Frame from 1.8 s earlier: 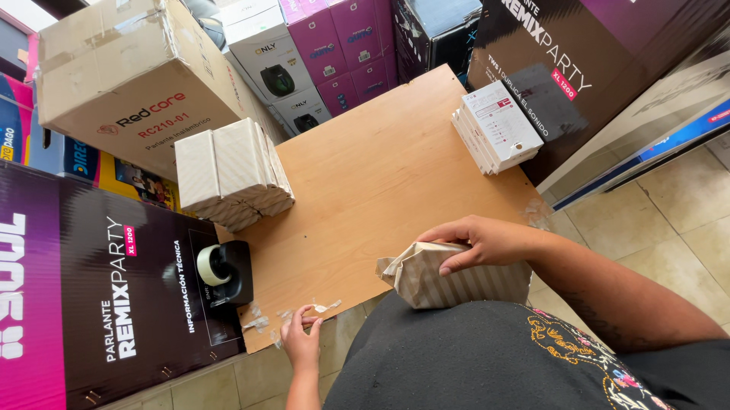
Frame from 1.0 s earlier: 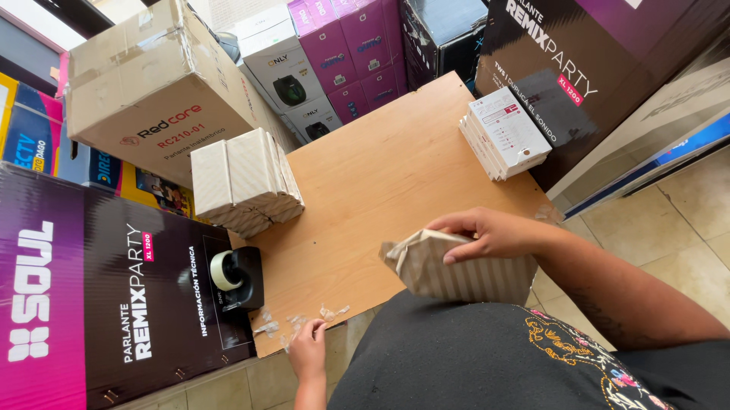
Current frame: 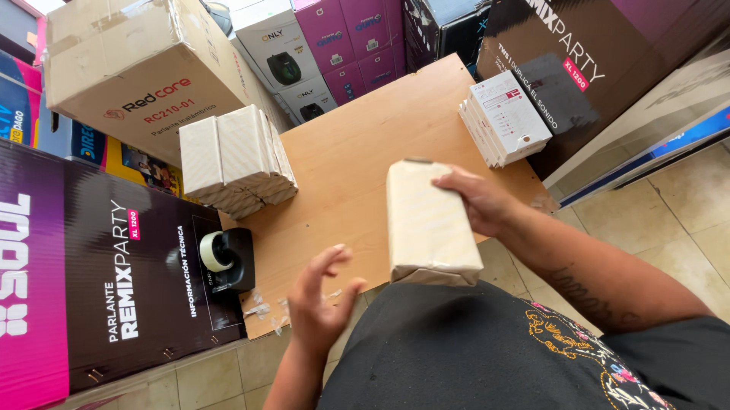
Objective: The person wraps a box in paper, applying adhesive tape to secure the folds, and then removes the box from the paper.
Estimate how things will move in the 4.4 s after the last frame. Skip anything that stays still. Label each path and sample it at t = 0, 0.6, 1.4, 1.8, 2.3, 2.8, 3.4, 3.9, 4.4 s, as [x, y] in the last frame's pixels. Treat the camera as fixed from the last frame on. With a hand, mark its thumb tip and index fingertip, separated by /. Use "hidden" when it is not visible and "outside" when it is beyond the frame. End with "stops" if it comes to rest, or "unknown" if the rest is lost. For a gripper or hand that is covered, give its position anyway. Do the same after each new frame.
striped beige wrapping paper: [431, 224] [368, 259] [413, 255] [418, 256] [431, 281] [443, 293] [439, 305] [443, 301] [447, 291]
left hand: [349, 274]/[348, 255] [395, 290]/[369, 275] [364, 274]/[355, 276] [331, 260]/[335, 251] [421, 277]/[423, 267] [438, 293]/[433, 286] [434, 306]/[417, 304] [421, 320]/[408, 314] [357, 277]/[355, 277]
right hand: [444, 181]/[435, 172] [446, 239]/[437, 214] [425, 262]/[422, 224] [439, 253]/[425, 197] [445, 285]/[400, 221] [455, 299]/[410, 238] [453, 310]/[412, 258] [461, 306]/[421, 250] [464, 295]/[428, 236]

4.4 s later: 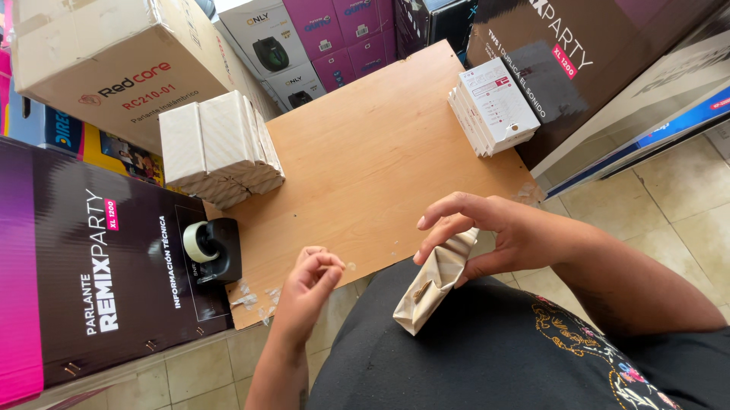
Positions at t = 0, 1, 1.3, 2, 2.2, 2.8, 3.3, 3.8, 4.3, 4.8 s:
striped beige wrapping paper: [435, 281] [432, 277] [407, 250] [374, 246] [372, 235] [396, 245] [378, 230] [387, 238] [387, 238] [378, 233]
left hand: [345, 267]/[344, 267] [300, 275]/[293, 277] [310, 260]/[308, 245] [371, 270]/[341, 268] [323, 239]/[307, 227] [293, 244]/[287, 248] [364, 235]/[348, 218] [362, 237]/[356, 234] [371, 242]/[361, 241] [372, 230]/[370, 235]
right hand: [452, 285]/[416, 226] [447, 282]/[413, 226] [420, 255]/[408, 215] [391, 244]/[382, 233] [404, 237]/[386, 186] [423, 220]/[401, 194] [407, 229]/[392, 190] [409, 240]/[394, 201] stops

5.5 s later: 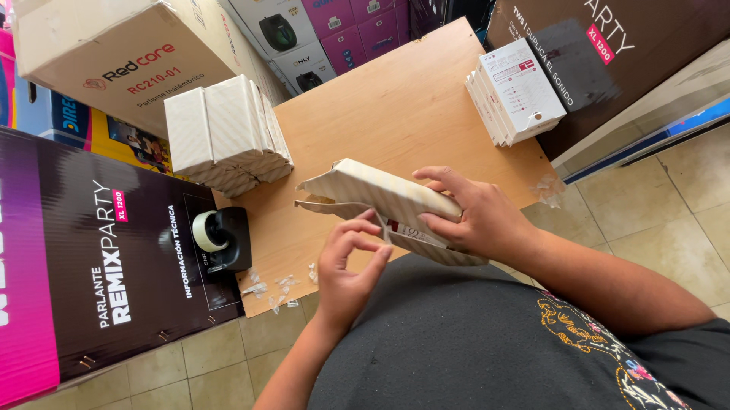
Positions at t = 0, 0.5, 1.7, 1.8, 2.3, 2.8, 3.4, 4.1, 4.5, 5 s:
striped beige wrapping paper: [390, 207] [400, 177] [378, 204] [363, 212] [345, 198] [349, 201] [362, 223] [320, 225] [296, 234] [337, 233]
white screen protector box: [408, 233] [403, 193] [385, 211] [376, 215] [391, 190] [454, 168] [489, 181] [595, 134] [453, 156] [432, 155]
left hand: [392, 246]/[382, 252] [320, 291]/[319, 295] [343, 257]/[349, 255] [345, 235]/[347, 225] [333, 223]/[355, 206] [302, 232]/[311, 221] [298, 229]/[296, 229] [267, 240]/[263, 251] [251, 261]/[244, 253] [279, 234]/[279, 230]
right hand: [425, 219]/[417, 174] [443, 189]/[444, 141] [420, 209]/[418, 164] [404, 222]/[399, 181] [425, 188]/[420, 165] [477, 172]/[465, 154] [502, 179]/[486, 182] [553, 135]/[523, 117] [475, 162]/[473, 156] [391, 185]/[375, 177]

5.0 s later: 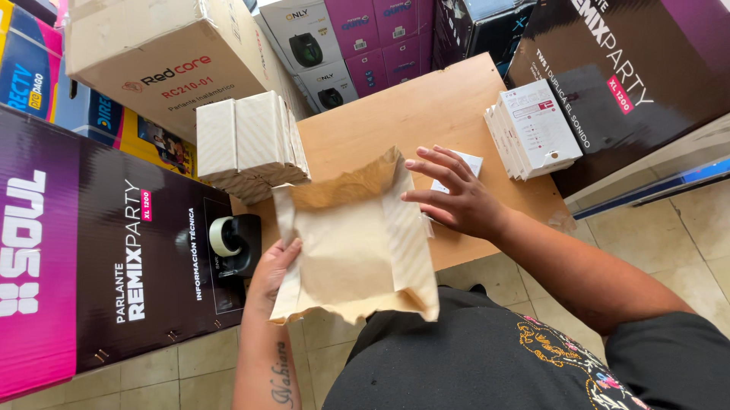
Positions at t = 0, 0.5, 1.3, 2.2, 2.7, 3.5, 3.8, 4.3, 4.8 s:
striped beige wrapping paper: [351, 245] [386, 240] [411, 258] [394, 254] [393, 267] [395, 224] [398, 225] [406, 184] [380, 168]
left hand: [295, 241]/[295, 237] [267, 249]/[260, 240] [391, 251]/[396, 233] [372, 272]/[360, 251] [345, 254]/[333, 266] [300, 273]/[278, 255] [347, 264]/[344, 257] [339, 252]/[344, 251] [319, 238]/[328, 243]
right hand: [414, 205]/[399, 196] [422, 216]/[422, 215] [426, 230]/[423, 231] [423, 228]/[426, 229] [446, 214]/[442, 214] [494, 173]/[494, 177] [497, 173]/[497, 175] [516, 174]/[515, 179] [485, 194]/[480, 177]

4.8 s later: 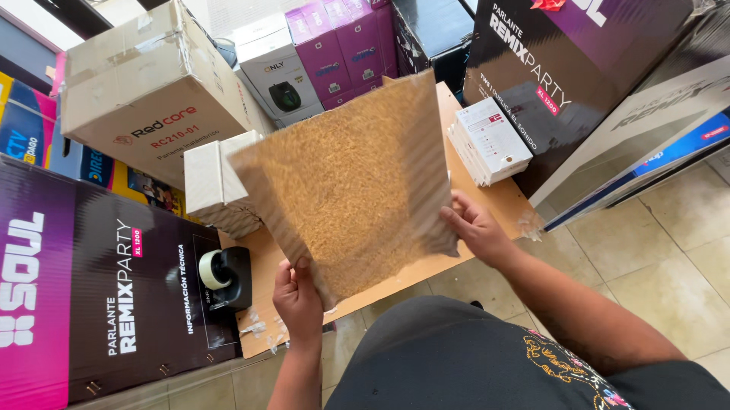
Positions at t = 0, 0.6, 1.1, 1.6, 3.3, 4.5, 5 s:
striped beige wrapping paper: [351, 188] [362, 177] outside outside outside stops
white screen protector box: [427, 196] [427, 196] [427, 196] [427, 196] [424, 209] [491, 138] [498, 130]
left hand: [302, 258]/[311, 263] [317, 250]/[324, 253] [412, 70]/[379, 18] outside [430, 217]/[389, 197] [465, 148]/[445, 140] [425, 218]/[412, 215]
right hand: [449, 201]/[444, 187] [458, 183]/[457, 196] outside outside [712, 127]/[725, 112] [621, 213]/[612, 207] [553, 239]/[546, 234]

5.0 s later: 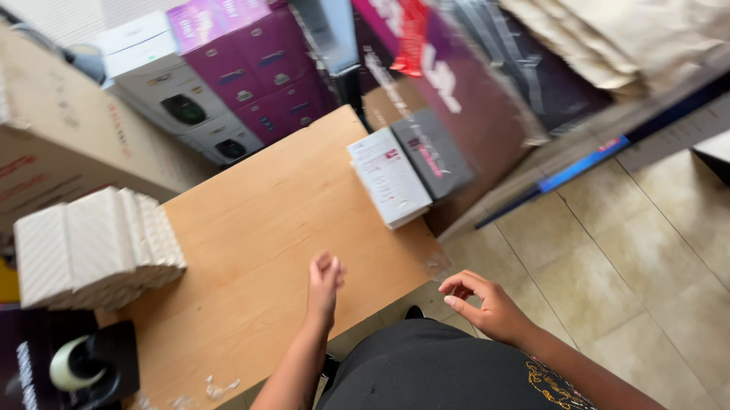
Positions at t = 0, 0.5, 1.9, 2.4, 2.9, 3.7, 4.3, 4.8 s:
box wrapped in striped paper: [100, 235] [100, 235] [250, 306] [288, 304] [280, 309] [255, 323] [259, 324] [247, 326]
left hand: [334, 261]/[323, 254] [269, 373]/[267, 365] [219, 374]/[230, 342] [305, 325]/[307, 311] [311, 322]/[306, 307] [284, 338]/[276, 314] [280, 344]/[276, 322] [246, 357]/[251, 322]
right hand: [447, 299]/[442, 291] [288, 336]/[280, 321] [283, 308]/[291, 260] [328, 327]/[332, 306] [330, 313]/[332, 311] [306, 317]/[305, 325] [322, 309]/[315, 306] [349, 294]/[344, 295]

